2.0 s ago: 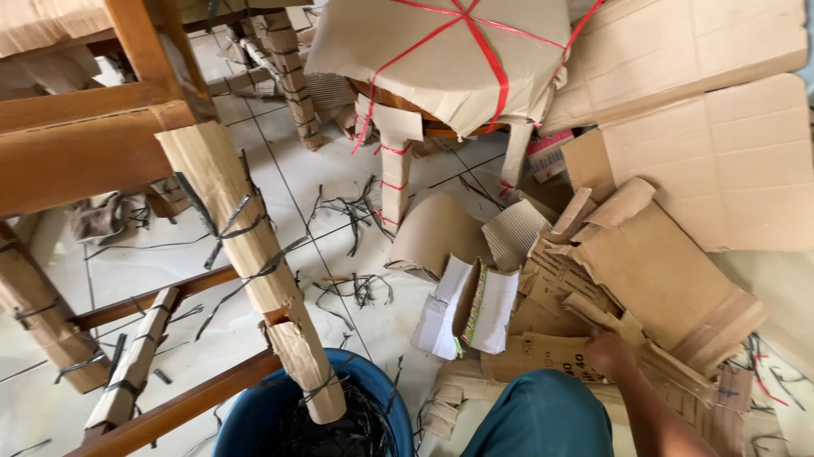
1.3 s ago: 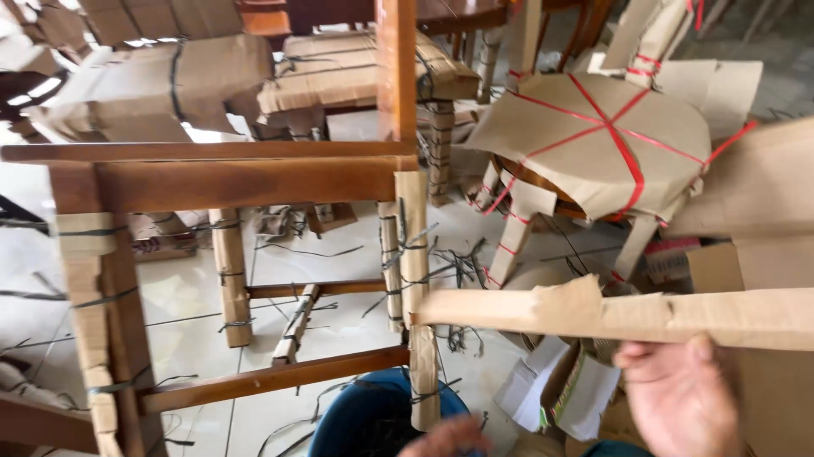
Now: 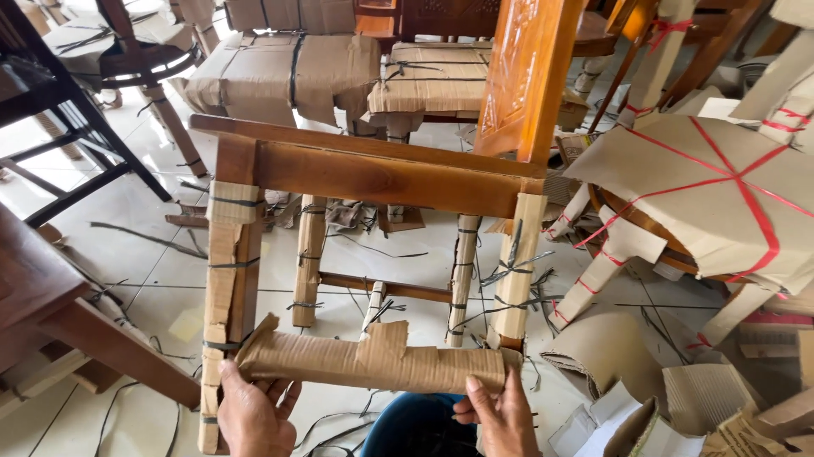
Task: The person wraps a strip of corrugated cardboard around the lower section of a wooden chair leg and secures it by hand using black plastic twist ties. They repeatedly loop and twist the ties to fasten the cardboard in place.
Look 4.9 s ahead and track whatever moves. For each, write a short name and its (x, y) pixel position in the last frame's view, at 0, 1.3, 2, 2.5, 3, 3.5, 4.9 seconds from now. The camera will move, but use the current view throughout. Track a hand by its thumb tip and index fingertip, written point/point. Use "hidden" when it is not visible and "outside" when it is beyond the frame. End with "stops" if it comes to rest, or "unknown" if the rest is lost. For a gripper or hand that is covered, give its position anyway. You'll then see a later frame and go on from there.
corrugated cardboard strip: (375, 362) (364, 362) (359, 370) (353, 371) stops
left hand: (222, 363)/(255, 364) (312, 349)/(333, 383) (448, 390)/(437, 360) (442, 386)/(438, 373) (449, 382)/(446, 370) (441, 386)/(448, 375) (467, 395)/(459, 385)
right hand: (472, 378)/(477, 364) (445, 391)/(456, 346) (463, 388)/(462, 356) (459, 393)/(460, 362) (466, 404)/(472, 352) (458, 422)/(458, 393) (465, 395)/(449, 398)

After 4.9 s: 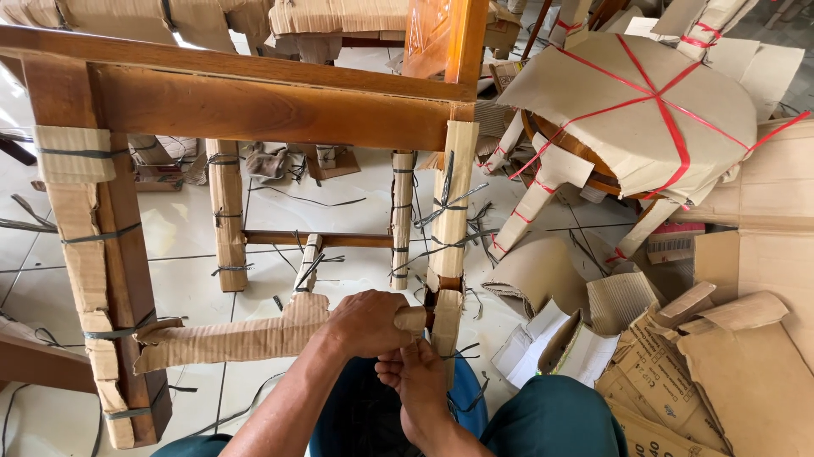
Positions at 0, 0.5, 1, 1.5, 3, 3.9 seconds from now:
left hand: (406, 336)/(399, 327) (397, 332)/(404, 315) (389, 328)/(397, 321) (387, 338)/(399, 313) (376, 331)/(385, 318) (371, 334)/(385, 305)

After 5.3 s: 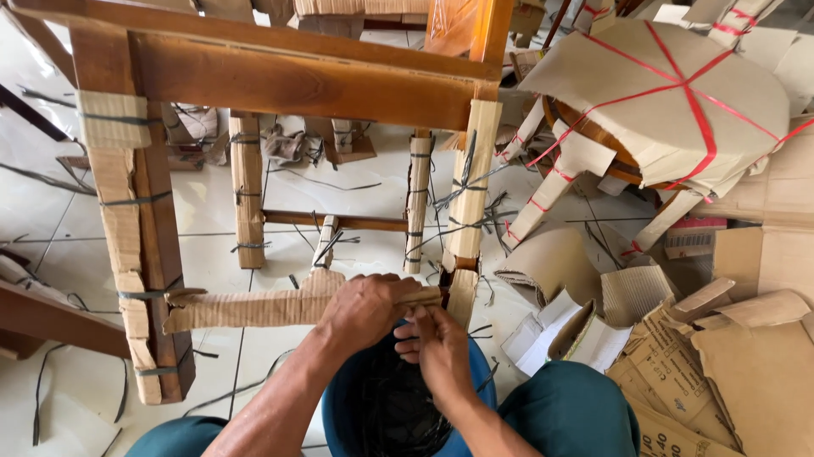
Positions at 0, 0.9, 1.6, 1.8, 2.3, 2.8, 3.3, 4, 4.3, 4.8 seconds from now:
black plastic tie: hidden hidden (384, 378) (404, 354) (461, 319) (433, 344) (421, 360) (404, 381) (429, 353) (448, 341)
right hand: (420, 308)/(404, 319) (411, 391)/(405, 375) (388, 387)/(394, 403) (402, 366)/(404, 375) (461, 324)/(452, 334) (435, 366)/(431, 373) (379, 442)/(376, 451) (406, 389)/(415, 396) (438, 355)/(424, 343) (467, 352)/(440, 339)

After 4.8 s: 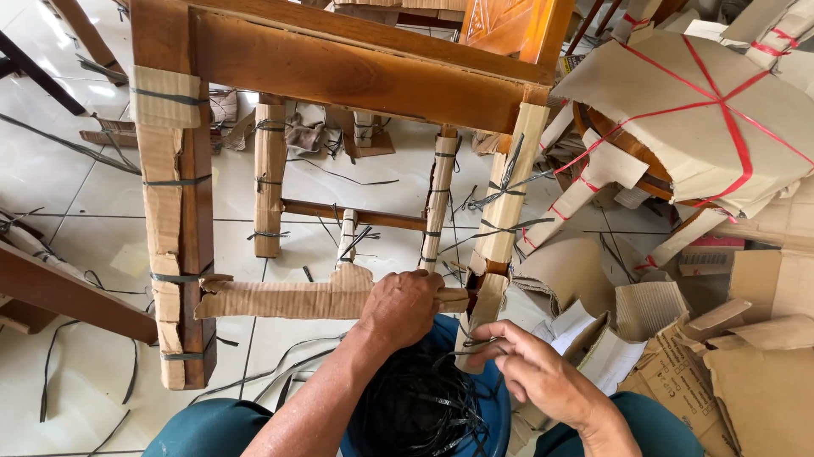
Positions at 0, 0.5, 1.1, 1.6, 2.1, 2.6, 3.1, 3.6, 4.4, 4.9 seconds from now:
black plastic tie: (480, 343) (508, 291) (448, 319) (452, 294) (449, 297) (451, 304) (471, 301) (453, 300) (460, 299) (467, 297)
left hand: (436, 300)/(435, 292) (438, 303)/(433, 272) (429, 298)/(429, 259) (438, 313)/(460, 260) (439, 300)/(459, 237) (438, 298)/(459, 291) (432, 297)/(436, 273) (440, 303)/(468, 255) (436, 302)/(446, 263) (448, 306)/(465, 297)
right hand: (500, 355)/(470, 340) (538, 313)/(529, 292) (463, 332)/(448, 326) (444, 331)/(433, 325) (439, 335)/(427, 344) (411, 364)/(406, 334) (461, 341)/(448, 304) (446, 323)/(431, 344) (456, 317)/(435, 329) (505, 304)/(474, 296)

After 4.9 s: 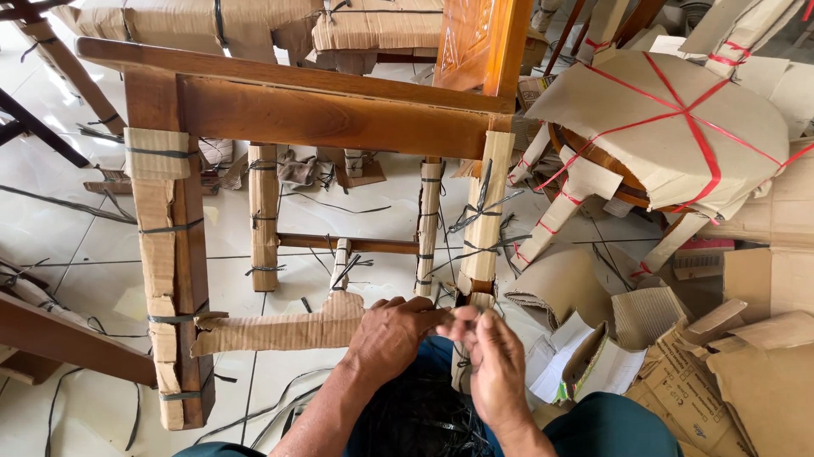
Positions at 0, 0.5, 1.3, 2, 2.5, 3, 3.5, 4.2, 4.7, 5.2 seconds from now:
black plastic tie: (450, 317) (457, 314) (429, 328) (427, 330) (417, 334) (417, 342) (418, 338) (415, 333) stops
left hand: (435, 327)/(451, 318) (420, 324)/(438, 311) (411, 287)/(416, 290) (413, 279)/(402, 309) (409, 289)/(423, 279) (406, 299)/(404, 313) (410, 268)/(409, 297) (409, 280)/(417, 282) (407, 298)/(409, 309) (423, 295)/(421, 315)
right hand: (485, 322)/(456, 316) (466, 324)/(445, 317) (445, 345)/(433, 353) (448, 354)/(437, 365) (421, 367)/(411, 366) (432, 363)/(424, 366) (430, 362)/(423, 368) (424, 362)/(418, 368) (410, 311)/(413, 308) (414, 364)/(409, 350)

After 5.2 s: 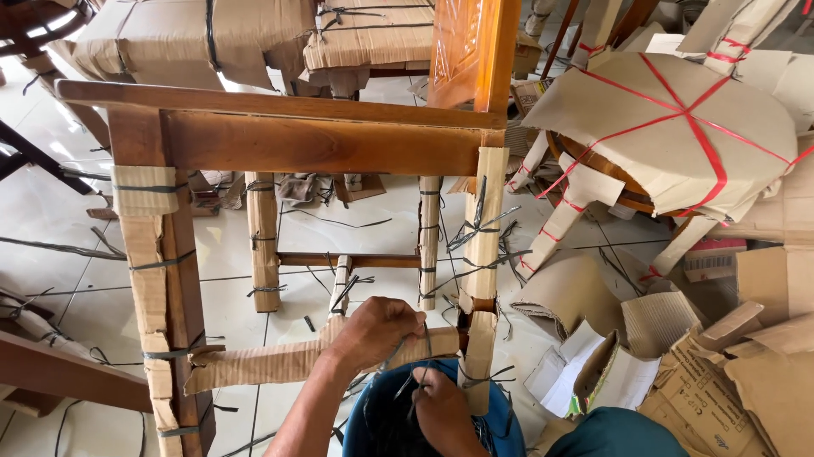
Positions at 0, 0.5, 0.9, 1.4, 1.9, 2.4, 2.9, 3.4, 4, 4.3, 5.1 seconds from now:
black plastic tie: (420, 352) (416, 369) (417, 366) (415, 358) (431, 346) (414, 351) (416, 348) (417, 346) (414, 342) (417, 341) (424, 341)
left hand: (424, 317)/(422, 338) (426, 336)/(413, 354) (420, 325)/(402, 348) (427, 325)/(413, 342) (428, 321)/(395, 328) (420, 323)/(420, 328) (417, 320)/(413, 341) (413, 324)/(421, 333) (410, 320)/(422, 330) (416, 323)/(415, 337) (409, 317)/(406, 328)
right hand: (418, 387)/(413, 371) (434, 356)/(420, 326) (426, 412)/(414, 421) (421, 348)/(419, 365) (449, 332)/(433, 340) (414, 371)/(399, 382) (413, 360)/(414, 386) (411, 337)/(416, 335) (436, 339)/(422, 330) (421, 315)/(418, 318) (403, 347)/(408, 335)

